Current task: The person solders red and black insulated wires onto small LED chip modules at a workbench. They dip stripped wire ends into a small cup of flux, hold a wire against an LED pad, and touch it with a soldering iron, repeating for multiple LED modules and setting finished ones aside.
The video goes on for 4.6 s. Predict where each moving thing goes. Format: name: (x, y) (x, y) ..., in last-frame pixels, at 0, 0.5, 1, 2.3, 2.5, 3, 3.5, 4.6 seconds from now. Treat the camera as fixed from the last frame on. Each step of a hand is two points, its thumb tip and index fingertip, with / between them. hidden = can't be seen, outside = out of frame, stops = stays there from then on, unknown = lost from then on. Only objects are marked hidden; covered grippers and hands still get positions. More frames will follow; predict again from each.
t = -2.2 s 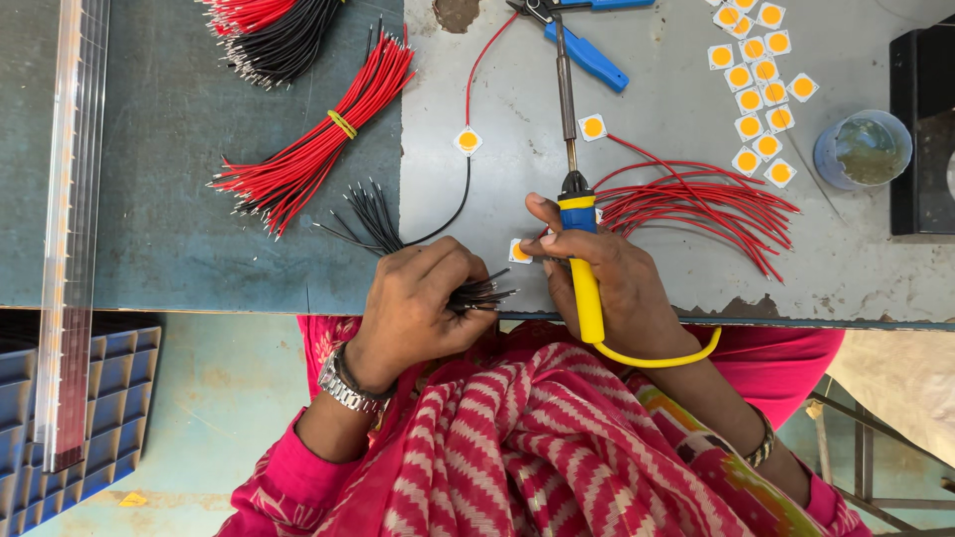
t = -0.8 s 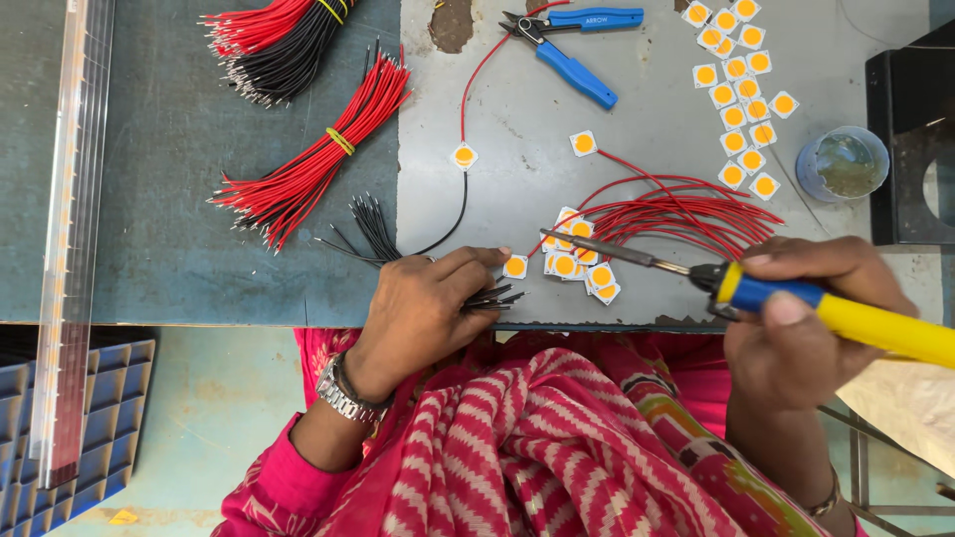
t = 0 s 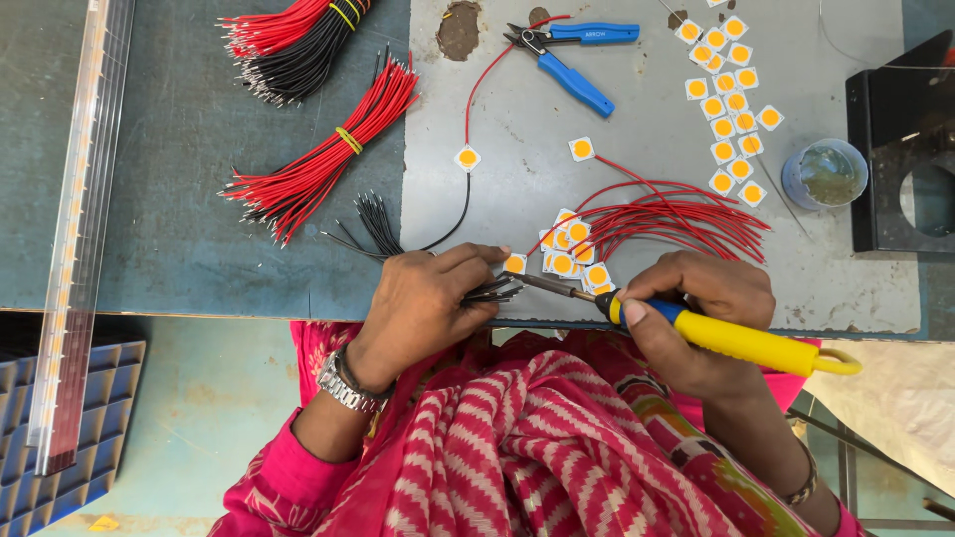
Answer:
yellow and blue soldering iron: (642, 312) (656, 318) (641, 318) (637, 123) (573, 177) (577, 206) (568, 210) (833, 242)
loose bunch of black wires: (428, 276) (431, 284) (433, 285) (396, 239) (389, 242) (423, 274) (427, 302) (457, 308)
LED module with red lead: (515, 264) (517, 266) (518, 266) (455, 153) (454, 161) stops
LED module with red lead: (582, 149) (582, 149) (582, 149) (582, 149) (514, 226) (519, 266) (515, 267) (530, 267)
left hand: (492, 307)/(482, 284) (496, 318)/(489, 287) (500, 322)/(494, 284) (473, 238)/(464, 218) (456, 235)/(455, 216) (480, 288)/(475, 270) (494, 302)/(494, 289) (527, 320)/(510, 305)
right hand: (629, 300)/(636, 298) (643, 311)/(653, 305) (628, 311)/(636, 306) (609, 191)/(615, 142) (563, 241)/(551, 204) (553, 261)/(556, 234) (549, 268)/(543, 236) (896, 271)/(862, 250)

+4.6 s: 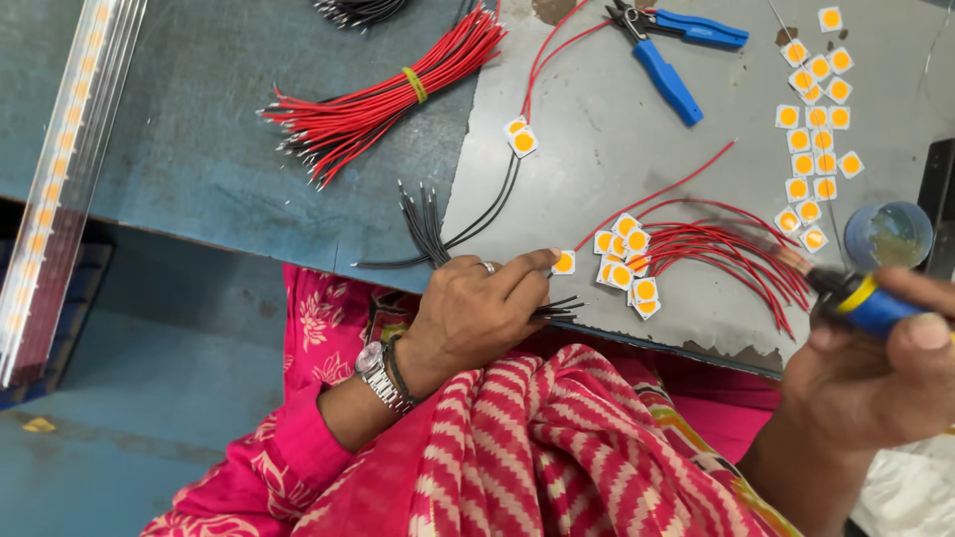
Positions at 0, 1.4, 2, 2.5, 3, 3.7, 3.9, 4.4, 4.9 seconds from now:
yellow and blue soldering iron: (865, 301) (778, 312) (805, 246) (751, 241) (757, 270) (754, 283) (753, 280) (773, 302) (763, 315)
loose bunch of black wires: (472, 286) (500, 280) (470, 247) (488, 237) (480, 251) (468, 243) (470, 244) (472, 248) (465, 253)
LED module with red lead: (563, 263) (569, 260) (561, 194) (596, 139) stops
left hand: (539, 313)/(529, 296) (554, 284)/(557, 274) (540, 255)/(546, 224) (554, 248)/(568, 207) (548, 268)/(556, 250) (541, 256)/(533, 236) (540, 258)/(532, 247) (545, 268)/(567, 224) (537, 286)/(549, 244)
right hand: (925, 344)/(889, 315) (809, 326)/(805, 296) (820, 312)/(826, 250) (712, 291)/(722, 263) (718, 319)/(721, 288) (715, 335)/(718, 303) (714, 336)/(718, 300) (776, 352)/(796, 280) (786, 358)/(788, 296)

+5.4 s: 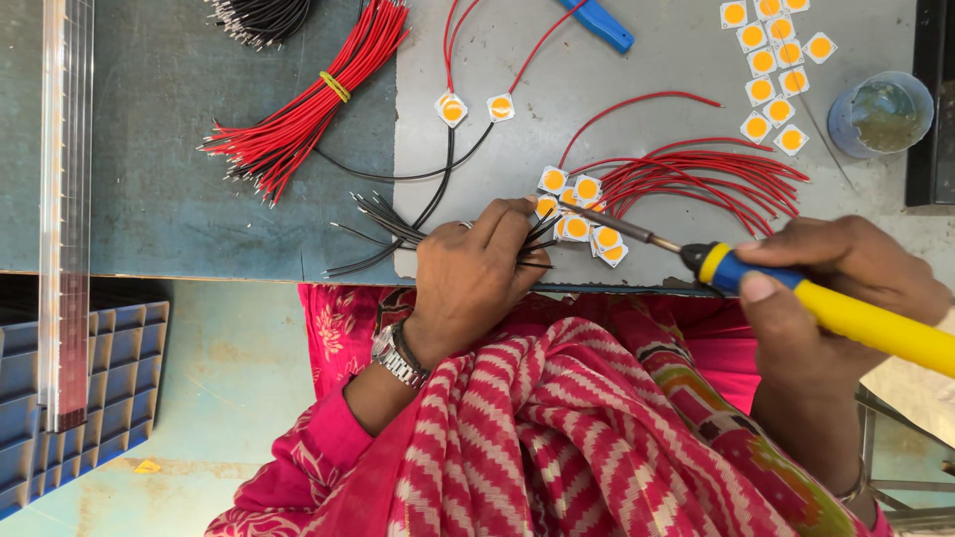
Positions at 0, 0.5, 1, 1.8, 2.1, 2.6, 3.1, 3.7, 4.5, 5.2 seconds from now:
yellow and blue soldering iron: (731, 270) (759, 238) (776, 235) (716, 224) (706, 229) (696, 229) (693, 221) (692, 219) outside outside
loose bunch of black wires: (451, 246) (450, 242) (424, 208) (446, 190) (450, 194) (451, 195) (450, 195) (451, 196) (430, 212) (418, 211)
LED module with red lead: (546, 207) (547, 205) (539, 179) (552, 179) (555, 179) (553, 179) (553, 178) (555, 177) (538, 185) (527, 187)
left hand: (539, 252)/(525, 219) (537, 245)/(522, 221) (499, 222)/(514, 178) (522, 214)/(536, 170) (531, 216)/(538, 173) (528, 217)/(537, 170) (529, 215)/(540, 168) (532, 214)/(541, 166) (514, 228)/(517, 188) (493, 218)/(487, 206)
right hand: (753, 270)/(768, 262) (792, 236)/(798, 230) (826, 233)/(830, 226) (740, 222)/(749, 211) (729, 225)/(741, 212) (716, 221)/(726, 208) (720, 205)/(727, 197) (718, 203)/(722, 192) outside outside

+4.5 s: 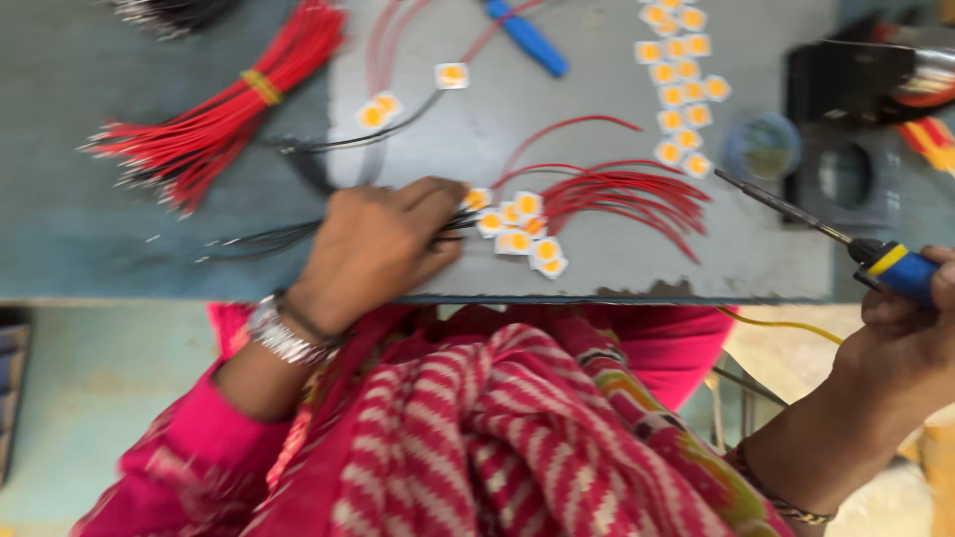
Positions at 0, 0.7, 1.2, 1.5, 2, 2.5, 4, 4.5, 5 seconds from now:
yellow and blue soldering iron: (900, 268) (900, 278) (903, 278) (928, 286) (907, 264) (855, 260) (814, 280) (760, 281) (615, 283)
loose bunch of black wires: (366, 224) (353, 222) (354, 223) (341, 199) (386, 223) (383, 248) (365, 251) (360, 260) (363, 261)
LED module with red lead: (476, 198) (468, 199) (468, 198) (471, 146) (468, 134) stops
LED module with red lead: (489, 222) (489, 222) (489, 222) (489, 222) (489, 222) (489, 222) (468, 223) stops
left hand: (452, 240)/(456, 200) (432, 229)/(425, 218) (435, 231)/(428, 215) (429, 197)/(421, 175) (461, 221)/(464, 193) (480, 263)/(472, 246) (455, 255)/(455, 223) (453, 259)/(438, 249) (451, 254)/(440, 252)
right hand: (943, 274)/(920, 273) (940, 279)/(937, 277) (947, 284)/(943, 276) outside (952, 288)/(928, 276) (894, 290)/(877, 281) (860, 311)/(832, 297) (803, 314)/(790, 298) (631, 283)/(641, 268)

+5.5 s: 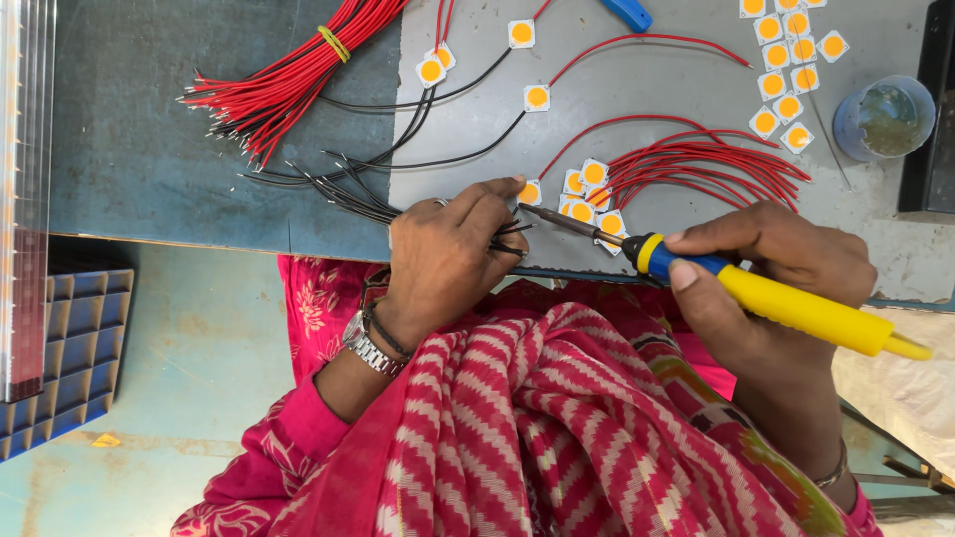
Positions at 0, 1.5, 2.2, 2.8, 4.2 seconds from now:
yellow and blue soldering iron: (662, 260) (682, 253) (748, 239) (708, 183) (698, 164)
loose bunch of black wires: (418, 225) (417, 226) (397, 208) (381, 179) (420, 195)
LED module with red lead: (528, 192) (526, 193) (522, 158) (522, 142) (522, 142)
left hand: (505, 226)/(496, 221) (505, 224)/(497, 217) (483, 214)/(463, 176) (468, 175)/(464, 161) (487, 182)/(483, 169)
right hand: (678, 257)/(692, 237) (695, 249)/(707, 231) (785, 238)/(795, 222) (704, 248)/(716, 180) (651, 225)/(688, 175)

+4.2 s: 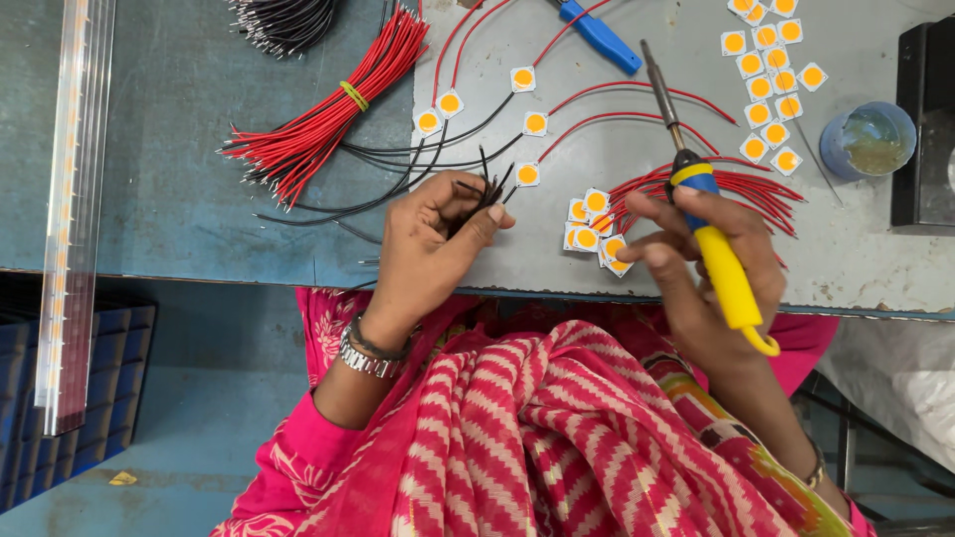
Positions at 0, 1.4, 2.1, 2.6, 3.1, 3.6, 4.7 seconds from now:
yellow and blue soldering iron: (695, 188) (595, 212) (591, 219) (598, 206) (665, 222) (794, 316) (691, 322)
loose bunch of black wires: (433, 227) (437, 265) (437, 278) (437, 279) (444, 269) (447, 267) (451, 266)
left hand: (496, 213)/(491, 201) (489, 281)/(494, 261) (498, 300)/(496, 281) (502, 314)/(504, 283) (507, 307)/(509, 275) (511, 304)/(510, 276) (518, 306)/(517, 273)
right hand: (654, 247)/(687, 199) (547, 253)/(563, 225) (567, 269)/(563, 242) (577, 265)/(569, 232) (653, 276)/(667, 233) (864, 335)/(830, 311) (723, 320)/(719, 302)

